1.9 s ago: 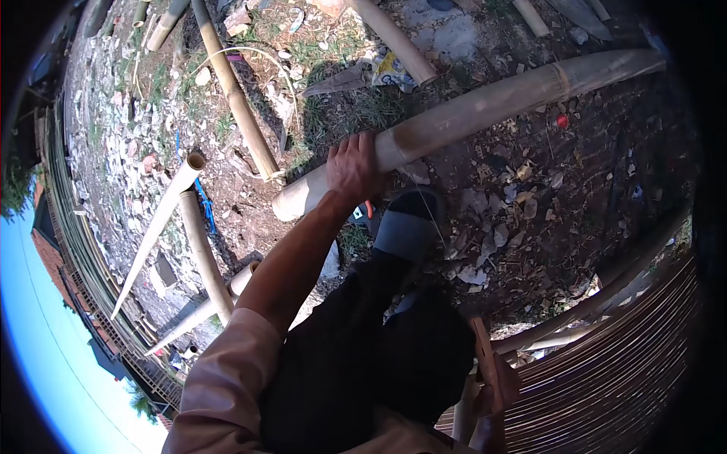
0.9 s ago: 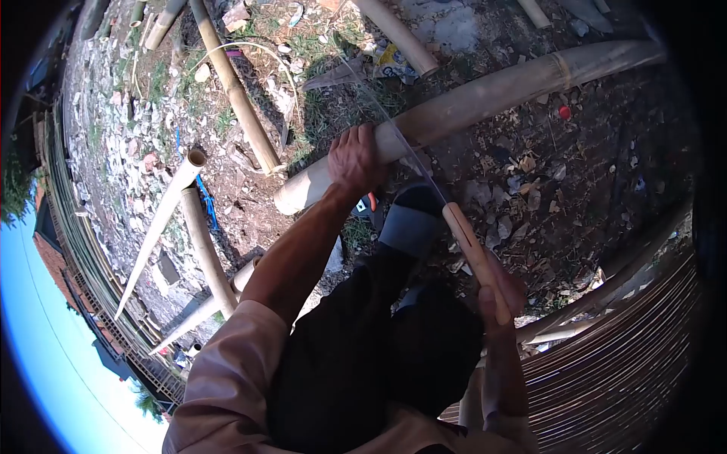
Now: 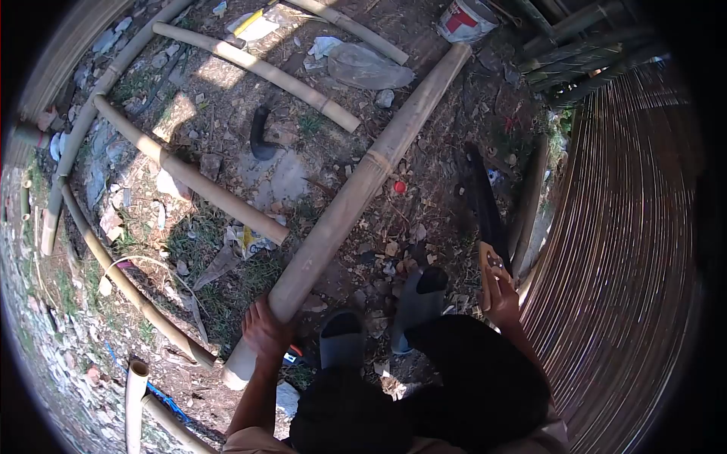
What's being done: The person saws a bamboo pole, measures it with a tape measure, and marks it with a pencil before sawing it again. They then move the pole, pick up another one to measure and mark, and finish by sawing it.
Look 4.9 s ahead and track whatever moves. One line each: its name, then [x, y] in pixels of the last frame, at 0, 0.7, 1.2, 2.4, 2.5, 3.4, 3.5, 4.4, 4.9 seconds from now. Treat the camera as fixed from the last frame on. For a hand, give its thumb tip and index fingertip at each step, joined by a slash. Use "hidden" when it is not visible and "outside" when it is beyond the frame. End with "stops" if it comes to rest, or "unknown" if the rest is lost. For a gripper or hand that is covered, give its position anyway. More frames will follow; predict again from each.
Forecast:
thick bamboo pole: [366, 182] [365, 178] [248, 44] stops
hand saw with wooden handle: [486, 221] [465, 216] stops
bamboo frame with four rungs: [159, 125] [159, 125] [159, 138] hidden hidden hidden hidden [72, 68] [93, 91]
left hand: [294, 314]/[266, 293] [302, 313]/[271, 282] [205, 339]/[200, 347] unknown
right hand: [484, 291]/[489, 266] [412, 174]/[429, 154] [342, 138]/[356, 101] unknown

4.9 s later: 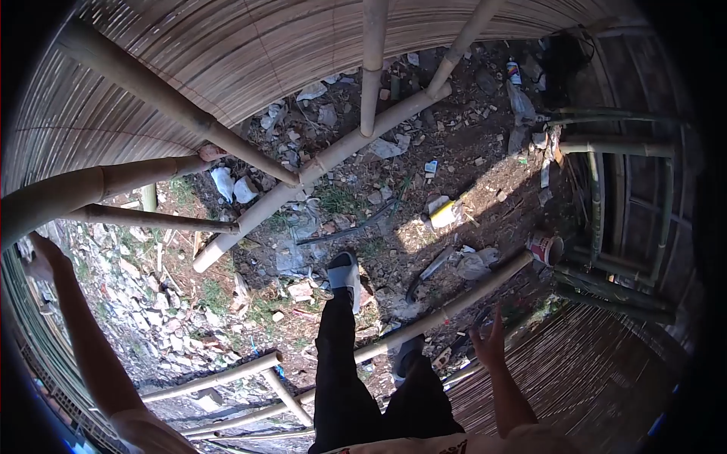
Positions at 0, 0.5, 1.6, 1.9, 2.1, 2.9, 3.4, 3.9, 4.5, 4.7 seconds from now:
thick bamboo pole: [437, 317] [437, 317] [440, 307] [438, 296] [412, 256] [395, 212] [391, 214] [400, 223] [384, 221] [383, 224]
machete with curved black handle: [428, 270] [428, 270] [428, 270] [428, 270] [428, 270] [428, 270] [428, 270] [434, 267] [488, 249] [497, 245]
left hand: [30, 221]/[32, 255] [266, 344]/[238, 345] [407, 334]/[402, 318] [388, 326]/[386, 315] [366, 294]/[364, 283] [363, 247]/[354, 221] [365, 247]/[359, 228] [370, 256]/[364, 241] [354, 258]/[341, 243] [366, 254]/[357, 234]
right hand: [471, 334]/[503, 311] [475, 363]/[499, 345] [463, 293]/[456, 286] [463, 281]/[459, 276] [446, 240]/[442, 235] [412, 214]/[408, 188] [417, 249]/[430, 243] [409, 287]/[423, 286] [483, 269]/[486, 271] [488, 259]/[495, 259]

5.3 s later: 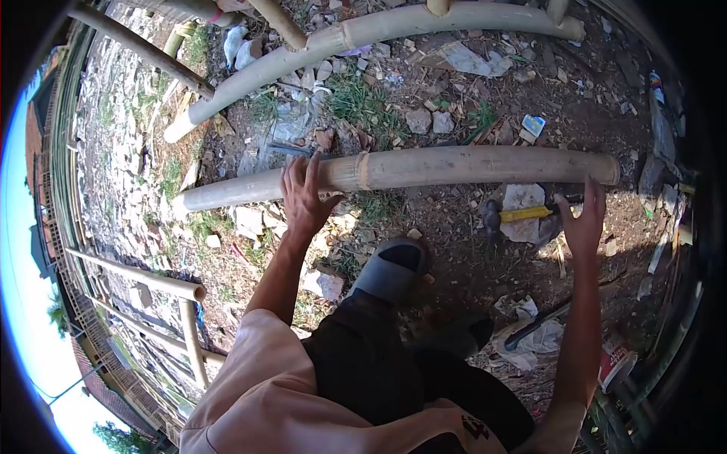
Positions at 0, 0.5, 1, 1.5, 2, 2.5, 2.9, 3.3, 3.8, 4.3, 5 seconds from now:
thick bamboo pole: [386, 170] [383, 169] [389, 191] [394, 178] [399, 177] [378, 159] [374, 155] [289, 210] [245, 270] [249, 183] [286, 176]
left hand: [339, 198]/[322, 156] [327, 204]/[299, 166] [308, 215]/[292, 181] [303, 205]/[299, 170] [312, 212]/[295, 169] [301, 196]/[293, 164] [310, 188]/[308, 195] [281, 195]/[306, 186] [159, 254]/[182, 208] [214, 225]/[247, 199] [251, 197]/[238, 160]
right hand: [561, 196]/[587, 173] [534, 174]/[555, 146] [554, 202]/[570, 174] [562, 174]/[582, 167] [563, 175]/[583, 160] [525, 173]/[542, 128] [503, 166]/[506, 120] [481, 263]/[482, 183] [508, 437]/[521, 312] [561, 110]/[509, 133] [498, 200]/[495, 154]

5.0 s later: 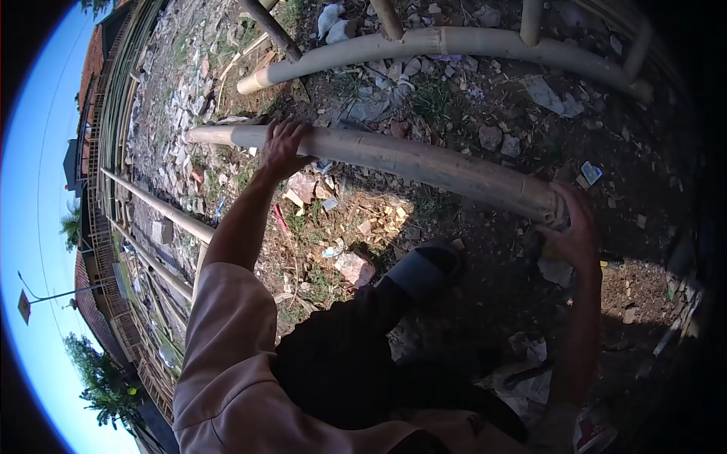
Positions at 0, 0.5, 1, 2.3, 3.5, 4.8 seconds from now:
thick bamboo pole: [358, 149] [471, 154] [475, 180] [411, 169] [399, 156] [463, 169]
left hand: [312, 162]/[311, 123] [398, 162]/[411, 125] [426, 190]/[439, 152] [454, 231]/[468, 207] [439, 183]/[450, 149] [442, 180]/[462, 146]
right hand: [546, 231]/[555, 185] [612, 224]/[631, 188] [618, 241]/[633, 217] [637, 236]/[639, 229] [626, 248]/[627, 241] [624, 248]/[624, 244]

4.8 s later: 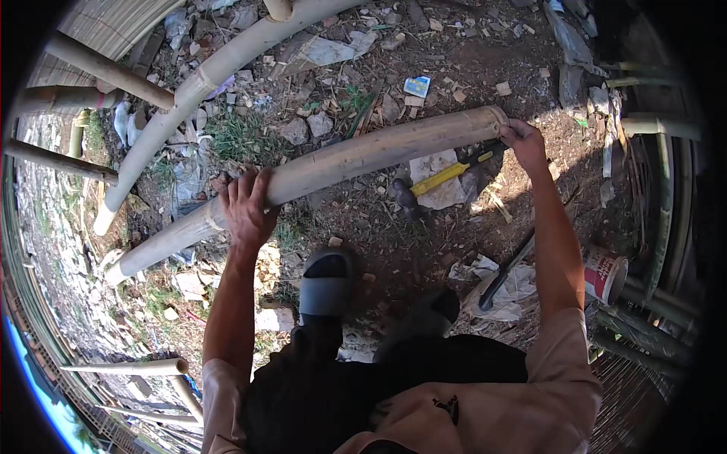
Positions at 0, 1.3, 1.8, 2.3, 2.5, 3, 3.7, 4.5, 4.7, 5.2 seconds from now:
thick bamboo pole: [284, 183] [257, 190] [245, 207] [239, 209] [242, 206] [304, 180] [394, 174] [390, 170] [387, 168] [373, 195]
hand saw with wooden handle: hidden hidden hidden hidden hidden hidden [475, 392] [475, 392] [475, 392] [455, 390]
left hand: [276, 204]/[268, 165] [273, 204]/[264, 162] [273, 210]/[267, 173] [341, 191]/[322, 145] [340, 186]/[320, 148] [339, 186]/[322, 146] [374, 178]/[363, 131] [366, 173]/[352, 132] [364, 170]/[350, 131] [360, 174]/[352, 122]
right hand: [500, 126]/[497, 122] [496, 122]/[493, 118] [498, 118]/[497, 114] [500, 121]/[499, 116] [498, 121]/[496, 116] [510, 227]/[521, 220] [499, 367]/[500, 367] [451, 384]/[455, 386] [444, 391]/[447, 396] [406, 399]/[413, 409]

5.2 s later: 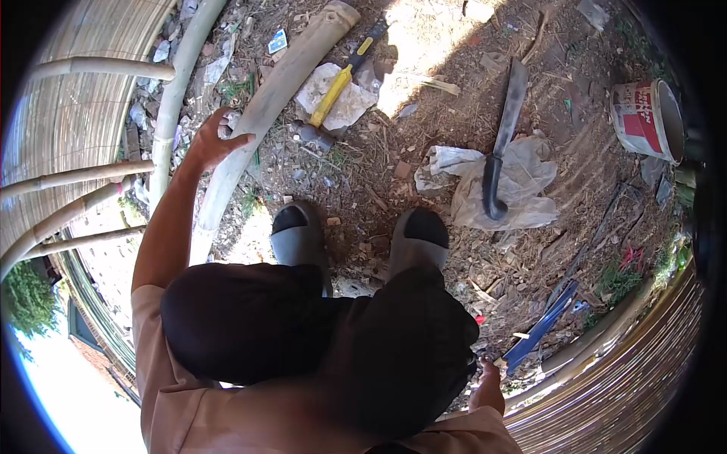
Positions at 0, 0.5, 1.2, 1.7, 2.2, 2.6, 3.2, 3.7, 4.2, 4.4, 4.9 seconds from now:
thick bamboo pole: [244, 138] [244, 138] [229, 151] [229, 151] [232, 147] [234, 143] [234, 146] [233, 146] [230, 138] [225, 151] [227, 150]
hand saw with wooden handle: [534, 335] [546, 311] [539, 67] [356, 72] [380, 94] [381, 98] [417, 111] [434, 34] [567, 110] [556, 109] [559, 109]
left hand: [249, 138]/[230, 107] [200, 121]/[188, 108] [310, 92]/[280, 62] [306, 90]/[281, 64] [310, 87]/[278, 68] [310, 83]/[278, 69] [313, 85]/[283, 70] [312, 89]/[280, 72] [295, 102]/[264, 68] [287, 107]/[258, 78] [310, 81]/[277, 52]
right hand: [479, 354]/[493, 365] [484, 345]/[500, 346] [553, 306]/[553, 234] [420, 139]/[414, 130] [434, 179]/[445, 182] [430, 181]/[445, 188] [457, 194]/[466, 177] [500, 119]/[465, 132] [545, 194]/[564, 172] [519, 199]/[541, 171] [536, 222]/[553, 198]

